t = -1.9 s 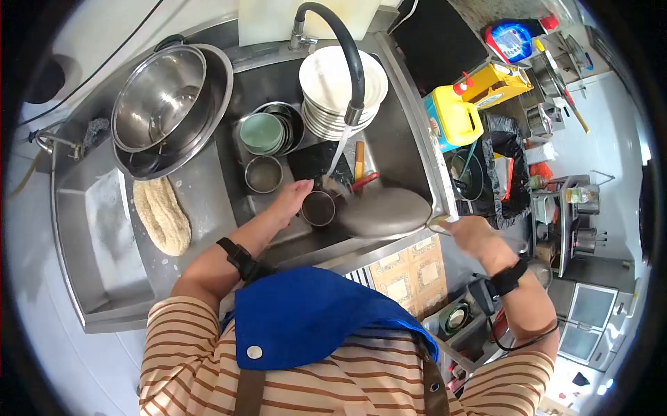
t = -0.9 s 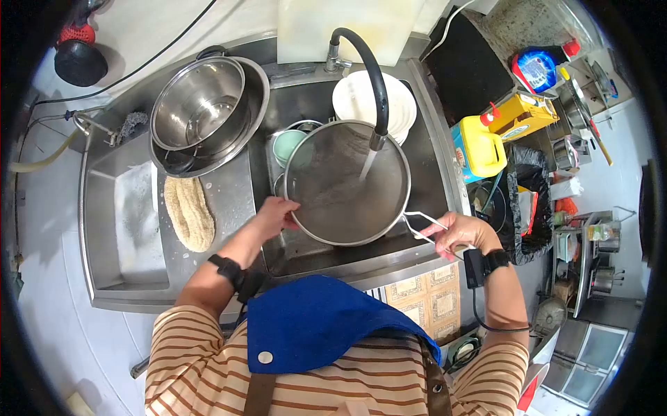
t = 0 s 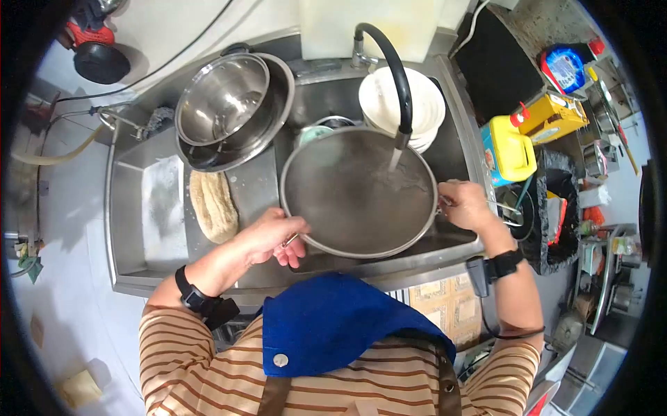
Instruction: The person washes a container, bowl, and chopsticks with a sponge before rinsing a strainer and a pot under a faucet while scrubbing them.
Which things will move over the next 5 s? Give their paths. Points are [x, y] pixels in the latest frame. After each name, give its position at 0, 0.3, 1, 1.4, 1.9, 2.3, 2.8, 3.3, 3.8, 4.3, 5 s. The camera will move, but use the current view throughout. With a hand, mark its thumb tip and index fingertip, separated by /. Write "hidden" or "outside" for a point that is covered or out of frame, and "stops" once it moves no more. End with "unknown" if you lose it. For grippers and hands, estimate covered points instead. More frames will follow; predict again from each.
large wire mesh strainer: [359, 192] [407, 228] [425, 182] [384, 112] [344, 106] [379, 122] [450, 130] [453, 195] [443, 184] [439, 237] [327, 303]
black flexible faucet spout: [396, 64] [396, 64] [396, 64] [396, 64] [396, 64] [396, 64] [396, 64] [396, 64] [403, 81] [389, 81] [397, 56]
left hand: [303, 224]/[302, 237] [347, 248]/[345, 267] [383, 167]/[387, 175] [357, 149]/[361, 147] [292, 136]/[293, 127] [338, 151]/[338, 147] [388, 154]/[394, 155] [389, 110]/[397, 115] [402, 76]/[421, 93] [389, 81]/[407, 97] [346, 257]/[348, 177]
right hand: [442, 203]/[438, 197] [493, 234]/[487, 227] [493, 204]/[492, 199] [439, 174]/[449, 173] [372, 165]/[371, 152] [420, 195]/[420, 193] [508, 205]/[507, 203] [512, 230]/[511, 225] [507, 220]/[509, 215] [487, 272]/[487, 269] [476, 276]/[478, 281]

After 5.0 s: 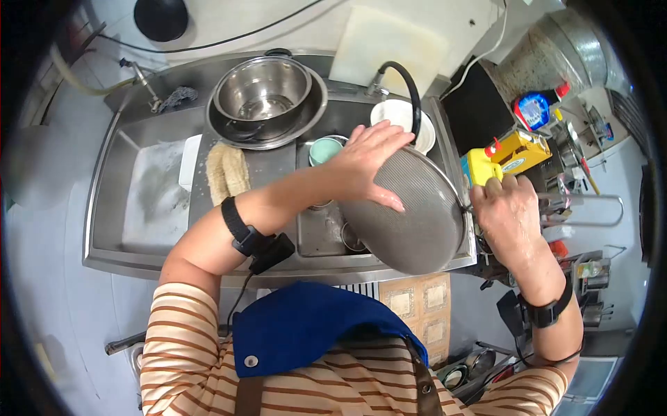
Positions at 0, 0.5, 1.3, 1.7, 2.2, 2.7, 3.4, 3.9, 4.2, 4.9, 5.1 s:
large wire mesh strainer: [404, 210] [142, 199] [31, 223] [34, 208] [34, 222] stops
left hand: [396, 201]/[407, 141] [113, 200]/[116, 208] unknown
right hand: [486, 203]/[488, 204] [187, 207]/[146, 183] [224, 220]/[219, 209] [309, 236]/[307, 230] [399, 216]/[393, 211] [413, 109]/[407, 92] [388, 97]/[386, 95] [441, 85]/[438, 81] [447, 137]/[447, 130] [224, 210]/[223, 186] [224, 207]/[220, 184]

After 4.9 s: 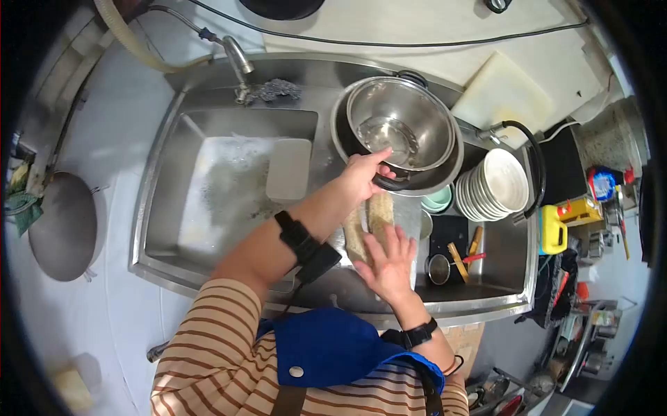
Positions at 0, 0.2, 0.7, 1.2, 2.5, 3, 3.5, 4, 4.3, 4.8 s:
steel pot with black handles: [400, 125] [399, 124] [376, 113] [242, 162] [220, 189] [235, 196] [212, 195] [220, 194] [220, 200] [212, 190]
steel wool scrubber: [276, 90] [276, 90] [276, 90] [276, 90] [276, 90] [276, 90] [264, 91] [220, 215] [214, 218] [204, 223]
left hand: [386, 147]/[381, 154] [379, 140]/[376, 150] [316, 143]/[306, 149] [205, 195]/[208, 194] [183, 212]/[179, 215] [200, 214]/[198, 217] [191, 211]/[192, 210] [198, 203]/[197, 195] [198, 203]/[198, 196] [194, 192]/[194, 188]
right hand: [364, 262]/[370, 238] [351, 250]/[350, 224] [352, 243]/[351, 219] [352, 243]/[350, 217] [366, 238]/[359, 215] [311, 174]/[305, 162] [270, 105]/[264, 93] [233, 224]/[235, 221] [236, 228]/[238, 227] [205, 223]/[206, 220]

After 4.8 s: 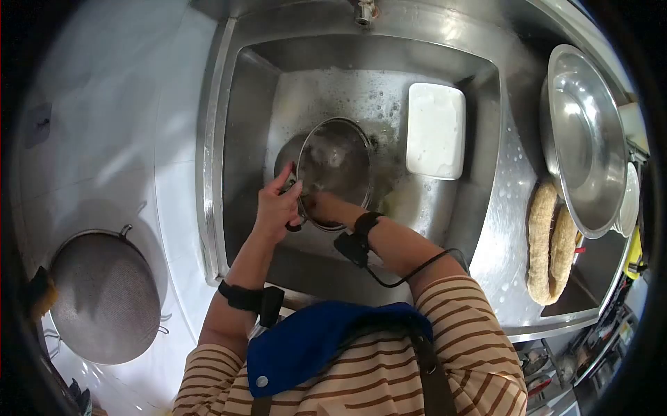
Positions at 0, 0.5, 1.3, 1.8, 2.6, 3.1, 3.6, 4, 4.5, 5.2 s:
steel pot with black handles: [328, 174] [330, 191] [334, 204] [333, 204] [331, 204] [330, 207] [329, 205] [327, 201] [329, 201] [325, 196]
steel wool scrubber: [306, 204] [292, 202] [305, 177] [316, 180] hidden hidden hidden [290, 215] [291, 206] [299, 164]
left hand: [298, 184]/[292, 169] [290, 201]/[284, 186] [295, 217]/[288, 198] unknown
right hand: [306, 203]/[305, 195] [282, 200]/[281, 194] [298, 194]/[301, 191] [311, 188]/[313, 184] [328, 200]/[328, 189] [324, 212]/[324, 210] [309, 222]/[311, 219] [294, 221]/[291, 216] [293, 220]/[295, 215] [302, 181]/[303, 179]

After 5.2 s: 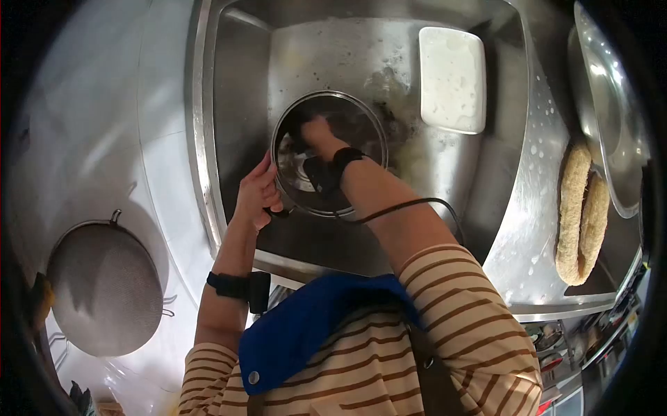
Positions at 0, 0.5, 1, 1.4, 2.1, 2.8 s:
steel pot with black handles: [329, 154] [330, 156] [352, 118] [350, 111] [339, 121] [344, 147]
steel wool scrubber: [303, 123] [353, 111] [360, 141] [334, 161] [374, 95] [335, 122]
left hand: [274, 166]/[275, 153] [286, 128]/[284, 126] [346, 169]/[314, 156] [328, 143]/[283, 132] [295, 130]/[280, 113] [293, 144]/[292, 134]
right hand: [308, 141]/[309, 139] [370, 146]/[366, 139] [354, 147]/[351, 139] [344, 164]/[339, 157] [365, 119]/[364, 113] [328, 127]/[332, 127]

